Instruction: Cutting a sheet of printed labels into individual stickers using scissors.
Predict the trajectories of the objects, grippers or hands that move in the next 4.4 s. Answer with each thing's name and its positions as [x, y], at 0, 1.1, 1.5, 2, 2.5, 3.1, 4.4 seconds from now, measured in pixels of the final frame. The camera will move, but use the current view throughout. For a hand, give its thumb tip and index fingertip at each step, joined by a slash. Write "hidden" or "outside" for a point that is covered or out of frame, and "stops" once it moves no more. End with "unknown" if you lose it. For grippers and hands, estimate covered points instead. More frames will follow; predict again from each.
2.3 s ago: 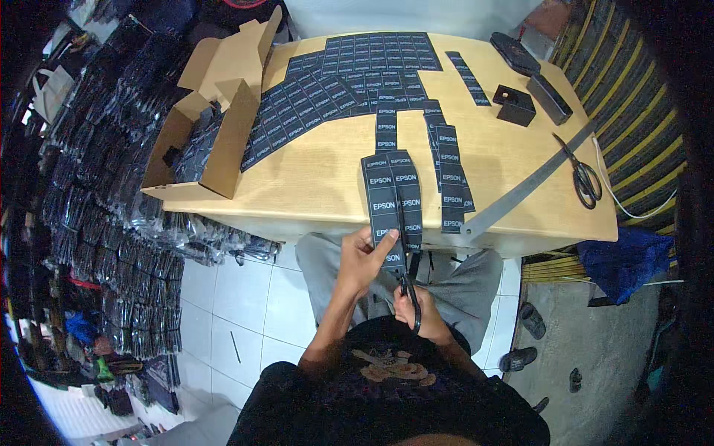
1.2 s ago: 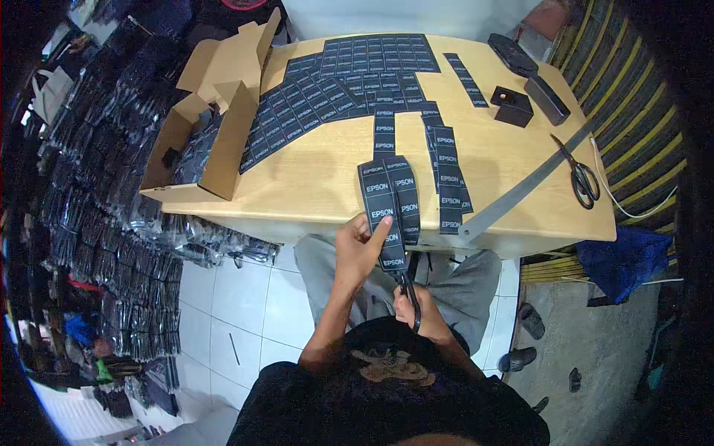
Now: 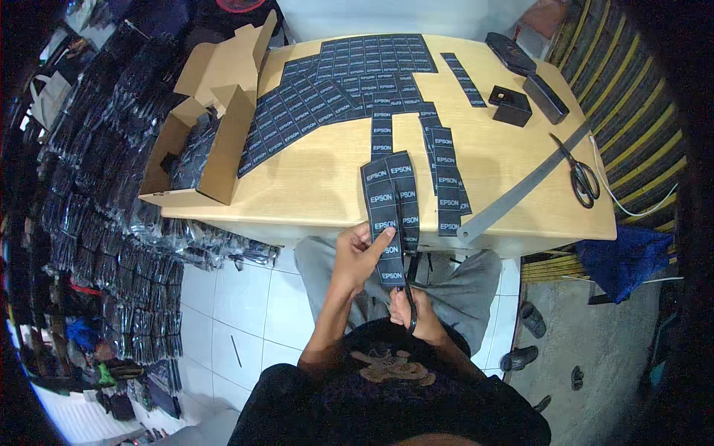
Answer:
large black tailor's scissors: [405, 268] [407, 261] [407, 257] [405, 246] [408, 239] [406, 225] [446, 161]
black EPSON label strip: [383, 224] [389, 229] [390, 232] [389, 233] [392, 237] [387, 217] [378, 149]
left hand: [391, 231]/[395, 228] [395, 246]/[399, 242] [396, 249]/[400, 245] [394, 254]/[398, 249] [397, 258]/[400, 255] [391, 223]/[374, 190] [412, 193]/[384, 151]
right hand: [393, 295]/[393, 301] [394, 292]/[392, 298] [394, 286]/[392, 297] [395, 282]/[392, 294] [397, 272]/[392, 285] [400, 260]/[400, 279] [422, 215]/[432, 217]

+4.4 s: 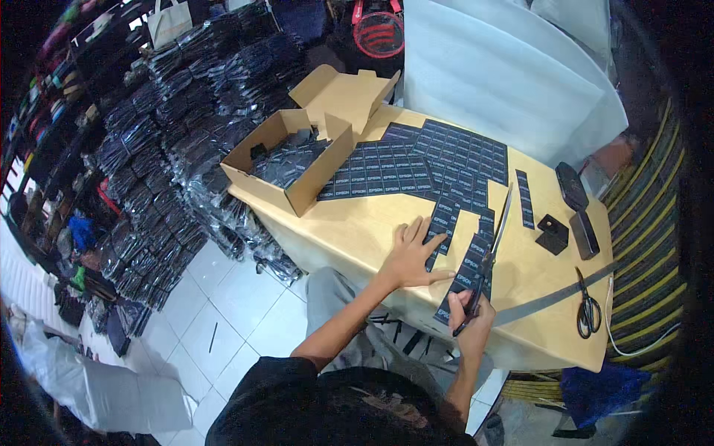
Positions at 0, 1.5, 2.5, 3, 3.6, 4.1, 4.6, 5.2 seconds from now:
large black tailor's scissors: [488, 262] [474, 257] [466, 249] [465, 246] [462, 245] [464, 248] [471, 297] [505, 319]
black EPSON label sheet: [368, 171] [368, 171] [384, 177] [388, 172] [415, 150] [425, 153] stops
black EPSON label sheet: [416, 173] [416, 173] [430, 189] [431, 180] [450, 178] [441, 179] stops
black EPSON label strip: [442, 232] [440, 224] [437, 237] [437, 237] [437, 237] [444, 254] [470, 262] [494, 259]
black EPSON label strip: [453, 229] [453, 229] [453, 229] [453, 229] [453, 229] [469, 216] hidden hidden
pile of EPSON label strips: [470, 271] [470, 271] [470, 271] [470, 271] [470, 271] [470, 271] [487, 261] [504, 266]
left hand: [450, 277]/[443, 235] [444, 273]/[442, 232] [421, 226]/[411, 209] [427, 213]/[417, 184] [443, 184]/[438, 165] [459, 258]/[460, 218] [493, 267]/[490, 230] [517, 232]/[515, 210]
right hand: [452, 296]/[459, 301] [453, 282]/[474, 267] [450, 274]/[472, 265] [449, 272]/[472, 265] [448, 271]/[472, 264] [450, 273]/[470, 266] [464, 281]/[479, 273] [481, 313]/[479, 310]

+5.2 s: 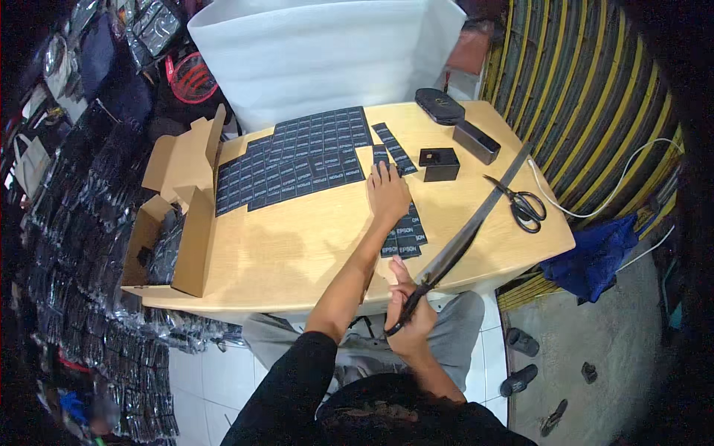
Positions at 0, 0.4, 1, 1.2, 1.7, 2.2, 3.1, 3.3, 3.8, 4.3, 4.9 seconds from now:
large black tailor's scissors: [430, 281] [472, 285] [393, 297] [397, 324] [401, 354] [415, 369] [397, 365] [398, 361] [395, 356] stops
black EPSON label sheet: [268, 173] [281, 171] [267, 241] [280, 263] [290, 267] [307, 276] [313, 279] [318, 281] stops
pile of EPSON label strips: [409, 223] [411, 209] stops
left hand: [406, 183]/[392, 164] [357, 156]/[333, 139] [360, 271]/[326, 245] [355, 303]/[336, 277] [312, 307]/[329, 315] [340, 309]/[347, 312] [369, 321]/[367, 317] [373, 323]/[370, 319] [377, 324]/[374, 321] stops
right hand: [400, 291]/[397, 289] [440, 298]/[440, 294] [375, 342]/[383, 344] [383, 369]/[394, 365] [399, 396]/[414, 393] [406, 406]/[421, 403] [395, 402]/[397, 400] [395, 395]/[396, 396] [390, 393]/[395, 392] stops

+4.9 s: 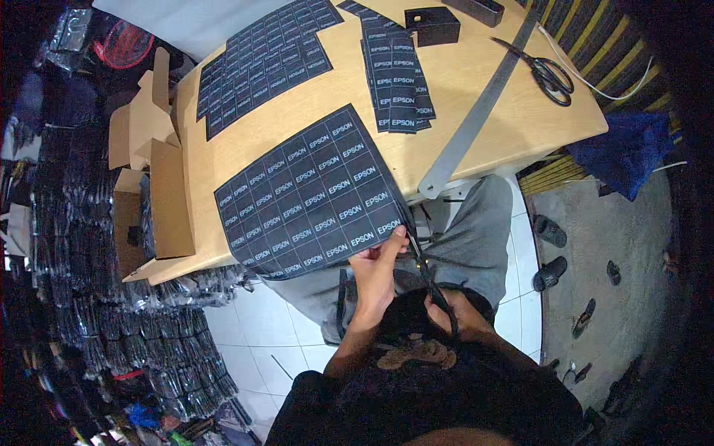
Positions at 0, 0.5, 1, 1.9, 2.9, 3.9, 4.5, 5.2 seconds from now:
large black tailor's scissors: [422, 263] [418, 261] [419, 256] [414, 252] [425, 247] [429, 245] [429, 234] [427, 229]
black EPSON label sheet: [309, 196] [308, 196] [314, 198] [316, 200] [328, 211] [328, 212] [326, 219] [330, 224]
left hand: [400, 231]/[395, 228] [396, 228]/[394, 227] [401, 235]/[400, 234] [407, 241]/[402, 241] [417, 259]/[412, 255] [406, 255]/[396, 247] [394, 246]/[383, 239] [392, 250]/[385, 245]
right hand: [426, 309]/[430, 311] [421, 311]/[429, 314] [419, 308]/[427, 308] [411, 299]/[413, 300] [414, 286]/[411, 292] [420, 278]/[417, 277] [422, 283]/[429, 292] [425, 276]/[429, 289]

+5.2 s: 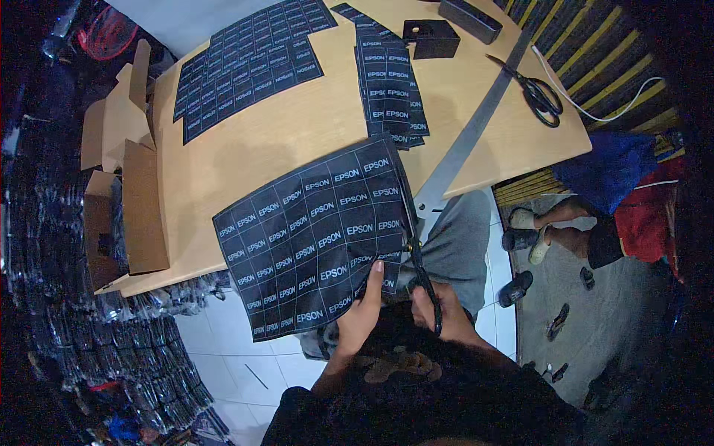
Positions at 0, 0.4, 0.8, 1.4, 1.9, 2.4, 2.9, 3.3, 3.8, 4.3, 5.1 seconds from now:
large black tailor's scissors: [414, 245] [414, 242] [416, 240] [419, 240] [417, 232] [415, 227] [423, 252] [421, 209] [434, 262] [418, 296] [401, 278]
black EPSON label sheet: [315, 240] [318, 248] [318, 246] [324, 247] [320, 242] [304, 236] [292, 220] [301, 228] [292, 217] stops
left hand: [380, 267]/[372, 261] [385, 274]/[372, 265] [385, 277]/[373, 266] [375, 292]/[369, 269] [376, 285]/[371, 265] [367, 275]/[357, 267] [338, 255]/[343, 244] [367, 258]/[365, 254] [371, 248]/[370, 244] [370, 249]/[368, 243] [374, 253]/[375, 251]
right hand: [412, 292]/[415, 305] [411, 294]/[420, 302] [412, 288]/[416, 305] [411, 290]/[418, 298] [412, 276]/[419, 296] [413, 271]/[422, 296] [407, 300]/[410, 292] [394, 260]/[398, 261] [426, 313]/[431, 302] [420, 337]/[427, 329] [406, 327]/[410, 321]

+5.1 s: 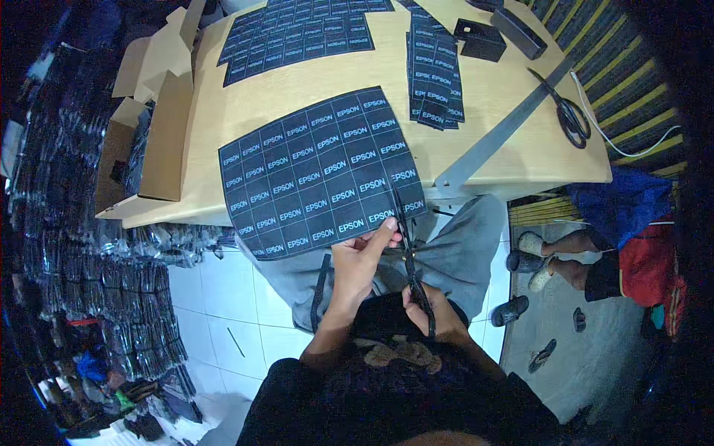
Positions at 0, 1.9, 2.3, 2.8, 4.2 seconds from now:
large black tailor's scissors: [408, 259] [408, 249] [406, 244] [404, 237] [410, 222]
right hand: [404, 309]/[409, 304] [399, 296]/[404, 297] [393, 291]/[399, 292] [393, 283]/[397, 290] [395, 263]/[389, 266]

